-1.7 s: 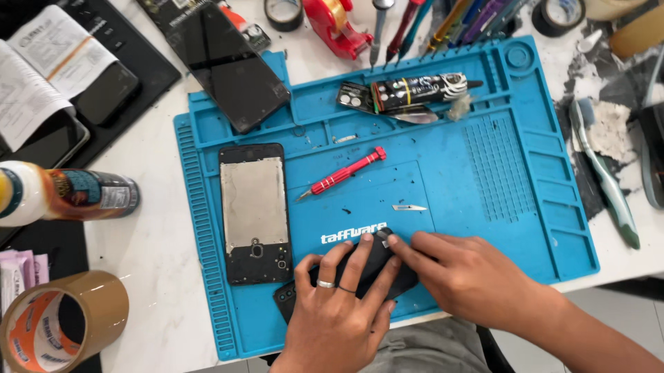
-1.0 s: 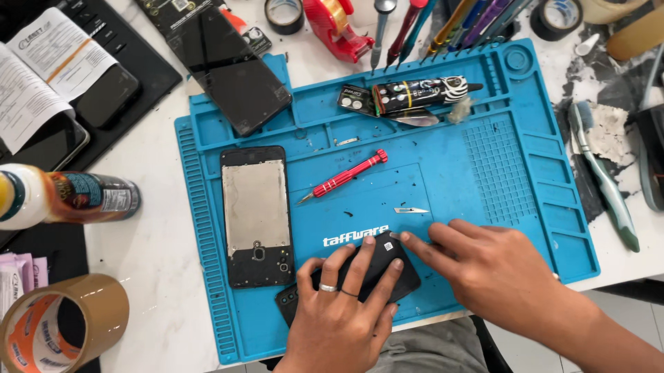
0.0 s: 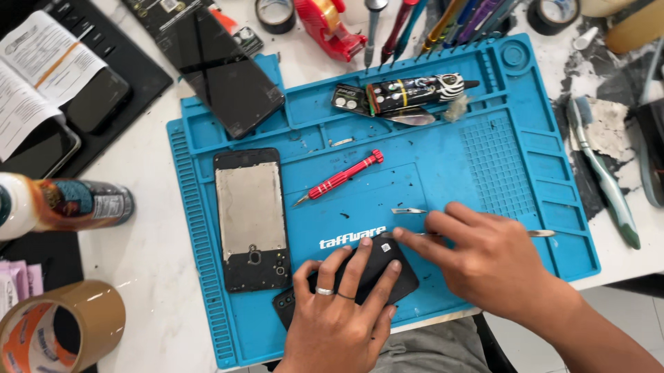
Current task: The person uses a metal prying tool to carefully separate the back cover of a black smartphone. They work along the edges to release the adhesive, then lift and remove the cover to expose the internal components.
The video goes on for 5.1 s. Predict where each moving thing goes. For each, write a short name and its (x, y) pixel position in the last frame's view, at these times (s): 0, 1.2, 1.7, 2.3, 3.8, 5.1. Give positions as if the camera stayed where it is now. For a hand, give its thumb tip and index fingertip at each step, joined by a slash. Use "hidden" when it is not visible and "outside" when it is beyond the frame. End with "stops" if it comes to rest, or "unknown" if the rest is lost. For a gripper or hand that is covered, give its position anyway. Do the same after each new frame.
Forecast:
black phone back cover: (347, 284) (346, 284) (356, 297) (350, 302) (407, 302) (368, 287)
metal prying tool: (472, 234) (470, 254) (470, 234) stops
left hand: (393, 308)/(396, 265) (394, 309)/(398, 267) (393, 305)/(386, 266) (390, 302)/(388, 278) (364, 262)/(376, 238) (324, 246)/(361, 209)
right hand: (438, 231)/(399, 231) (453, 233)/(416, 225) (391, 243)/(386, 237) (418, 246)/(398, 252) (397, 236)/(410, 215) (342, 245)/(332, 245)

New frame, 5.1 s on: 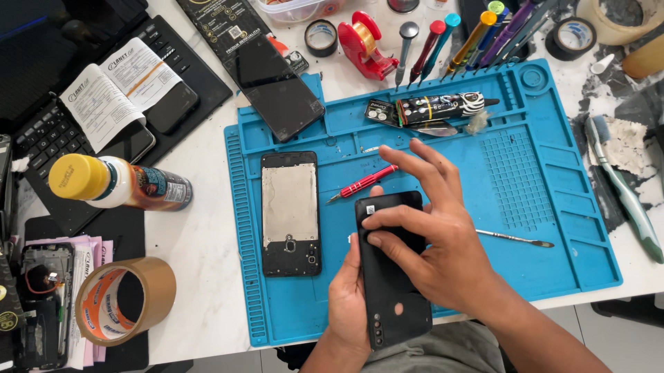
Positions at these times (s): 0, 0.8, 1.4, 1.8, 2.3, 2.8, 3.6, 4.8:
left hand: (354, 235)/(388, 205) (361, 243)/(393, 217) (354, 245)/(392, 216) (359, 244)/(403, 223) (358, 244)/(401, 224) (361, 241)/(406, 223) (359, 242)/(384, 202) (365, 236)/(406, 205)
right hand: (373, 227)/(365, 227) (371, 242)/(364, 247) (377, 265)/(363, 272) (379, 264)/(368, 275) (379, 262)/(368, 266) (382, 257)/(371, 266) (378, 280)/(368, 283) (384, 270)/(376, 271)

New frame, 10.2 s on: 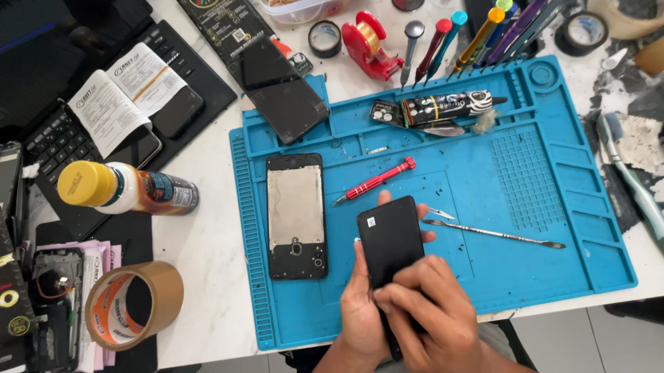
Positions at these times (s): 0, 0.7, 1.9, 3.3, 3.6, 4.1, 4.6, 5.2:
black phone back cover: (396, 276) (390, 266) (390, 281) (373, 303) (368, 303) (375, 303) (394, 279) (398, 285)
left hand: (356, 242)/(387, 195) (352, 239)/(380, 191) (357, 244)/(380, 199) (324, 296)/(351, 239) (357, 264)/(361, 280) outside/(373, 343) (383, 313)/(331, 245) (393, 295)/(361, 248)
right hand: (383, 294)/(379, 293) (355, 322)/(358, 245) (371, 295)/(369, 305) (407, 355)/(411, 359) (422, 353)/(426, 360) (443, 335)/(421, 281) (433, 296)/(439, 272) (434, 357)/(429, 248)

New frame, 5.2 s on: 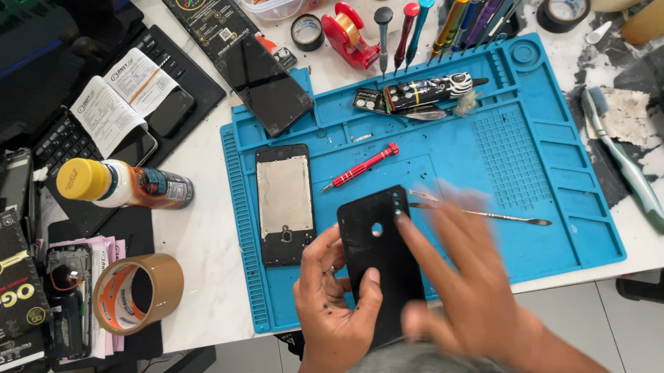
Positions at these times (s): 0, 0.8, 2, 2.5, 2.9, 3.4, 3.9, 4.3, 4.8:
black phone back cover: (383, 265) (405, 229) (477, 160) stops
opened smartphone body with silver plate: (285, 204) (285, 204) (285, 227) (321, 235) (330, 233) (322, 233) (317, 242) stops
metal prying tool: (480, 213) (480, 213) (490, 181) (474, 217) (497, 277) (407, 306) (397, 303) (392, 293) (398, 300)
left hand: (374, 273)/(342, 229) (398, 258)/(356, 204) (294, 222)/(267, 205) (339, 243)/(302, 229) (330, 264)/(292, 228) (347, 250)/(318, 185) (345, 258)/(319, 196) stops
right hand: (407, 326)/(403, 225) (413, 250)/(424, 175) (463, 180)/(457, 168) (448, 206)/(446, 204) (491, 250)/(513, 226) (383, 287)/(383, 280) (380, 294)/(367, 277) (370, 279)/(363, 268) (377, 286)/(368, 276)

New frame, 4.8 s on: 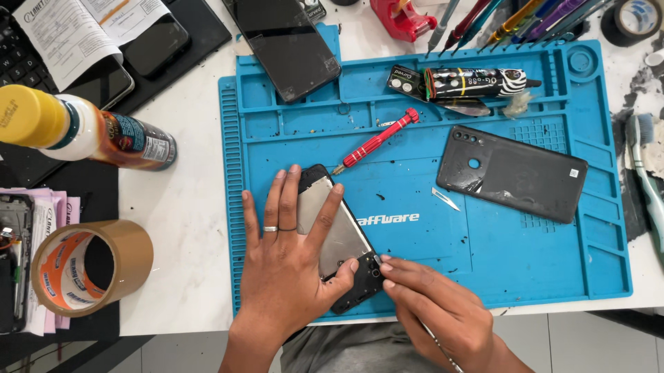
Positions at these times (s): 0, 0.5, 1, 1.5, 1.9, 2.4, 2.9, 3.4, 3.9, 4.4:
metal prying tool: (422, 323) (422, 317) (422, 317) (419, 324) (418, 318) (416, 321) (423, 331) (422, 322) (432, 322) (442, 328)
right hand: (393, 300)/(384, 286) (395, 298)/(385, 283) (390, 288)/(382, 277) (392, 306)/(384, 288) (388, 286)/(381, 273) (388, 297)/(380, 283) (391, 309)/(385, 291) (389, 293)/(383, 277) (394, 291)/(390, 285) (397, 295)/(395, 289)

